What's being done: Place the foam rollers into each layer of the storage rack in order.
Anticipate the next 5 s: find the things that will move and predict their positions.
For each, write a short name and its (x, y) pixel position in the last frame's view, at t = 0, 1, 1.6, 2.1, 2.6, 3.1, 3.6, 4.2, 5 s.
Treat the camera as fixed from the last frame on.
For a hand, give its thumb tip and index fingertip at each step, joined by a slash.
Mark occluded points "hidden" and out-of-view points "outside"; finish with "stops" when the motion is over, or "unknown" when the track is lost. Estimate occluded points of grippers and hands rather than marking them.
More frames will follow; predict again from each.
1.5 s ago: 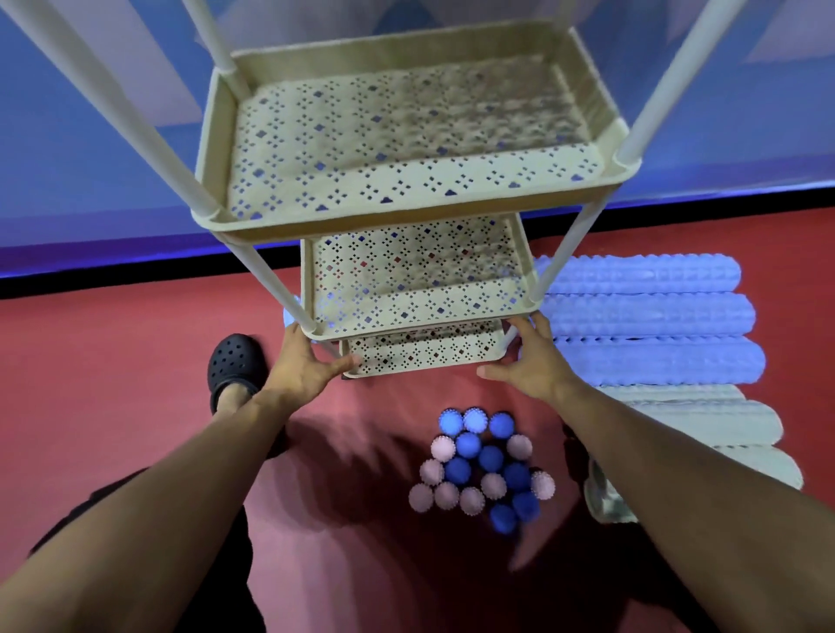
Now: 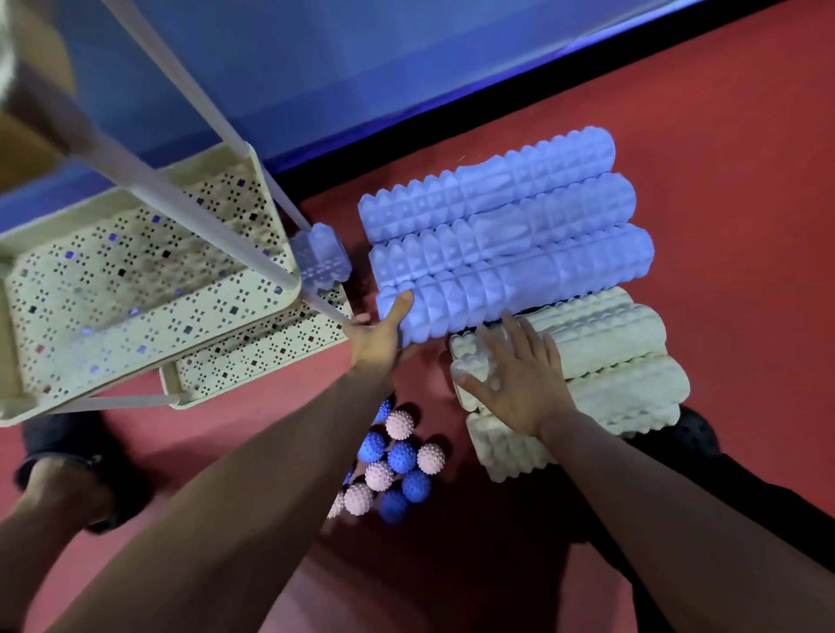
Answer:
blue foam roller: (517, 287) outside (143, 565) (157, 443) (147, 425) (105, 419) (119, 409) (86, 409) (76, 382)
left hand: (412, 292)/(385, 314) outside (12, 490)/(49, 486) (83, 444)/(92, 441) (135, 418)/(139, 412) (188, 382)/(218, 375) (188, 380)/(217, 368) (141, 375)/(169, 362) (229, 421)/(181, 370)
right hand: (460, 371)/(482, 320) outside/(336, 462) (289, 523)/(327, 398) (287, 439)/(314, 331) (252, 427)/(288, 337) (209, 424)/(263, 347) (291, 397)/(319, 389) (254, 374)/(282, 361) (276, 395)/(313, 331)

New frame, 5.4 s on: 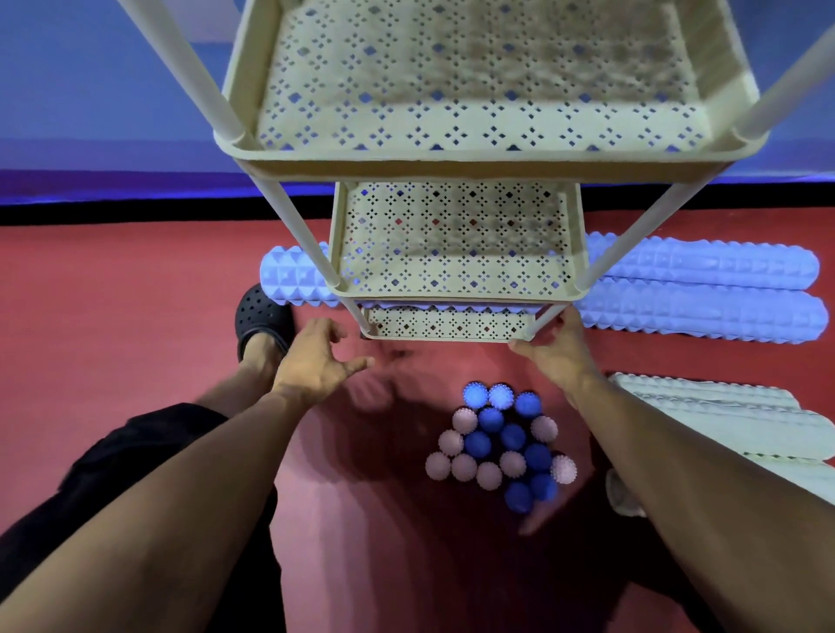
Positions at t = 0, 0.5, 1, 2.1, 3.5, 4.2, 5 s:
blue foam roller: (411, 290) (412, 285) (455, 289) (461, 267) stops
blue foam roller: (701, 311) (701, 311) (701, 311) (725, 307) outside outside (553, 317)
left hand: (375, 362)/(344, 338) (334, 322)/(282, 289) (378, 332)/(330, 286) (647, 332)/(631, 294) outside/(583, 436) (290, 479)/(267, 295) (317, 345)/(295, 270)
right hand: (506, 346)/(539, 313) (506, 325)/(534, 291) (552, 333)/(596, 289) (683, 375)/(693, 348) outside outside/(807, 501) (523, 363)/(615, 288)

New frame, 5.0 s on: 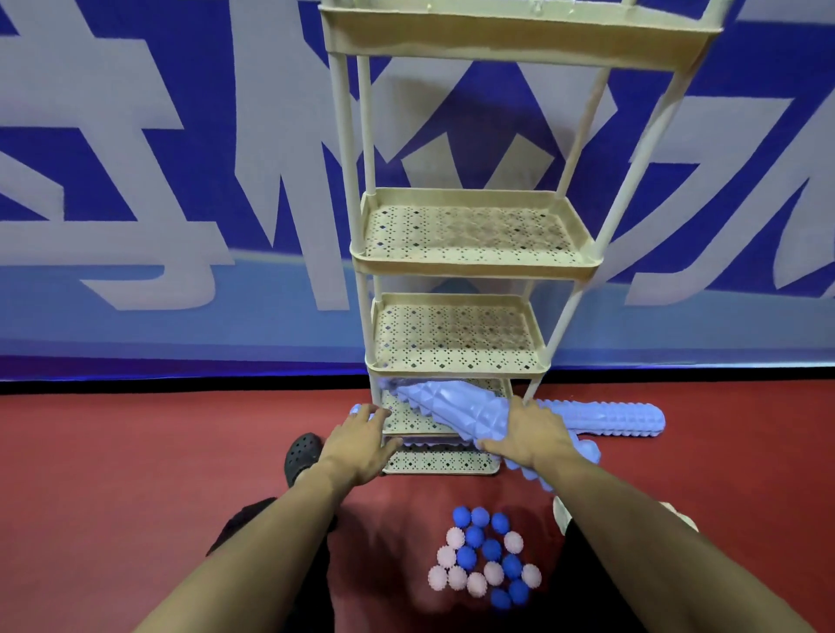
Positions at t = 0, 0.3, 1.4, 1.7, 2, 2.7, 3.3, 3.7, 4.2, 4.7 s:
blue foam roller: (480, 418) (458, 398) (428, 388) (429, 384) (438, 377) (438, 377) (438, 381) (439, 386) (440, 392) (454, 390)
left hand: (401, 438)/(386, 411) (420, 420)/(400, 409) (426, 391)/(425, 385) (438, 389)/(443, 395) (458, 421)/(441, 408) (405, 438)/(380, 410) (364, 411)/(333, 358) (385, 413)/(328, 364) (382, 417)/(329, 368) (400, 416)/(363, 370)
right hand: (476, 440)/(509, 416) (458, 423)/(490, 397) (469, 429)/(482, 390) (490, 438)/(490, 404) (483, 421)/(485, 388) (498, 444)/(509, 415) (491, 435)/(497, 418) (491, 428)/(497, 402) (504, 421)/(524, 404) (509, 403)/(531, 379)

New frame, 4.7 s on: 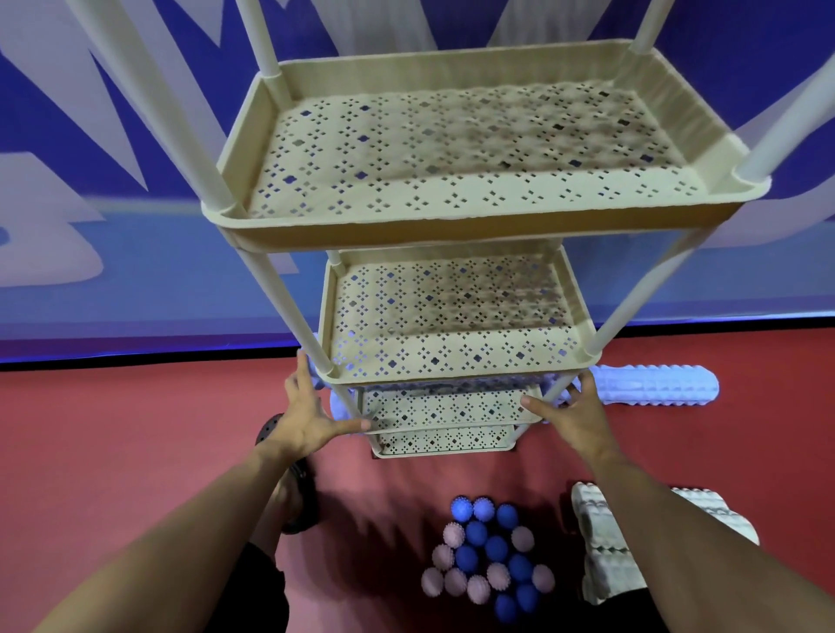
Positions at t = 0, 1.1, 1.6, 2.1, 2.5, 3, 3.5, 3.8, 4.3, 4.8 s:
blue foam roller: (446, 384) (450, 364) stops
blue foam roller: (639, 385) (639, 385) (633, 381) (640, 389) (748, 427) (672, 563) (522, 598) (543, 519) (496, 425) (435, 397)
left hand: (369, 428)/(320, 361) (585, 446)/(572, 420) (608, 401)/(584, 366) (625, 419)/(594, 398) (679, 466)/(651, 412) (553, 610)/(550, 484) outside/(357, 494) (339, 550)/(300, 447) (302, 398)/(310, 414) (297, 332)/(320, 354)
right hand: (522, 406)/(554, 368) (623, 401)/(644, 372) (687, 386)/(711, 365) (690, 375)/(710, 362) (748, 380)/(776, 359) (692, 628)/(690, 539) outside/(561, 563) (551, 589)/(573, 490) (511, 470)/(537, 399) (455, 424)/(488, 394)

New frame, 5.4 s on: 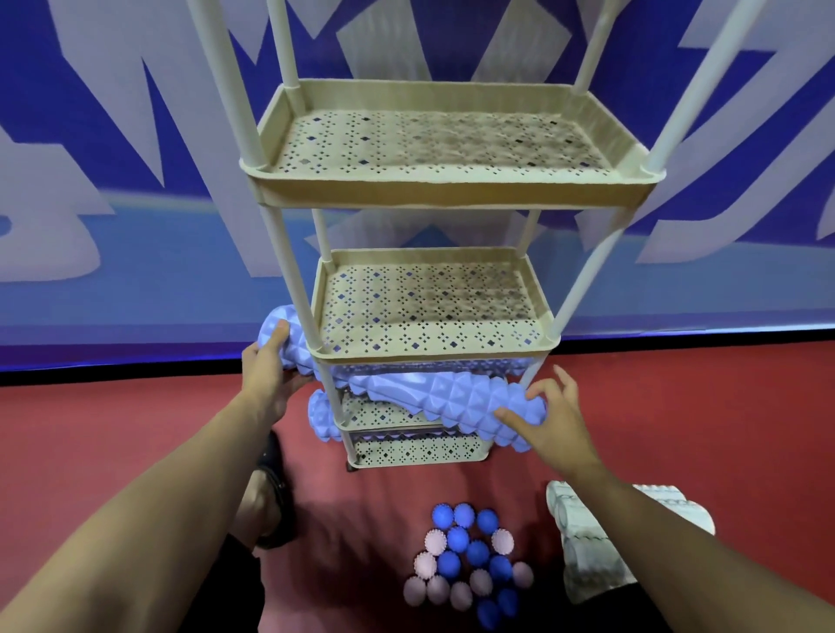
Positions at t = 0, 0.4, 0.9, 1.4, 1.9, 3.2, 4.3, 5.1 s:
blue foam roller: (404, 388) (388, 379) (374, 369) (387, 371) (430, 366) (421, 360) stops
white foam roller: (626, 522) (626, 522) (626, 522) (626, 522) (626, 522) (626, 522) (613, 513) (540, 409)
left hand: (287, 325)/(301, 335) (265, 312)/(275, 327) (244, 315)/(251, 326) (255, 341)/(267, 350) (298, 343)/(322, 364) (539, 481)/(514, 462) (594, 496)/(566, 489) (495, 437)/(478, 411)
right hand: (497, 417)/(525, 406) (489, 413)/(510, 379) (492, 405)/(522, 391) (494, 391)/(532, 351) (524, 377)/(563, 339) (642, 495)/(642, 450) (640, 524)/(646, 483) (595, 481)/(595, 416)

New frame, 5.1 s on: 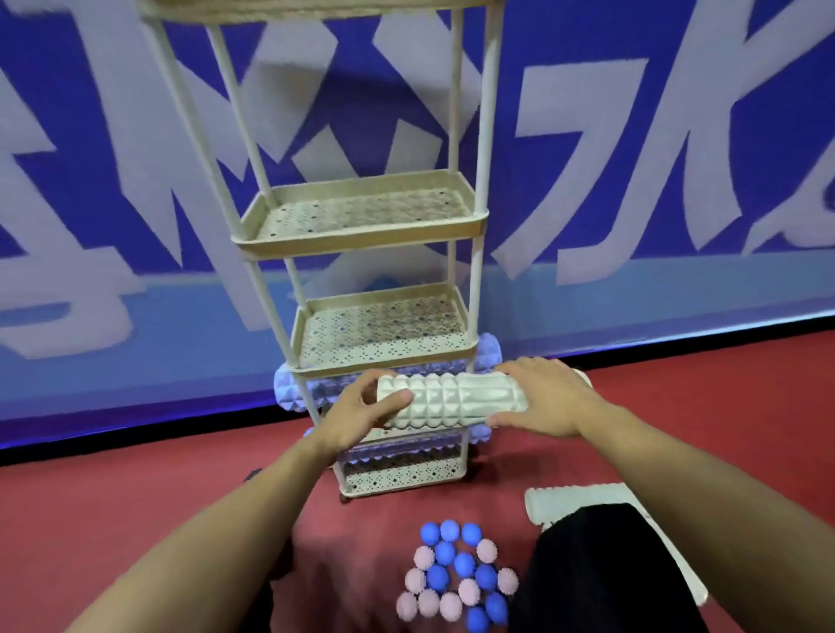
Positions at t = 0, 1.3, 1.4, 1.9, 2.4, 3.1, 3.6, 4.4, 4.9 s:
white foam roller: (472, 398) (388, 312) (386, 312) (384, 304) stops
white foam roller: (597, 551) (597, 551) (597, 551) (597, 551) (597, 551) (607, 553) (595, 505) (432, 366) (382, 342)
left hand: (409, 397)/(402, 386) (353, 324)/(334, 324) (354, 328)/(337, 309) (373, 339)/(360, 316) (494, 432)/(488, 410) (530, 469)/(523, 448) (541, 464)/(531, 439) (420, 385)/(411, 335) (334, 372)/(331, 323)
right hand: (487, 422)/(492, 383) (383, 313)/(394, 277) (384, 310)/(387, 271) (393, 329)/(399, 314) (532, 429)/(527, 409) (576, 563)/(563, 529) (565, 513)/(557, 480) (421, 392)/(418, 358) (405, 363)/(414, 322)

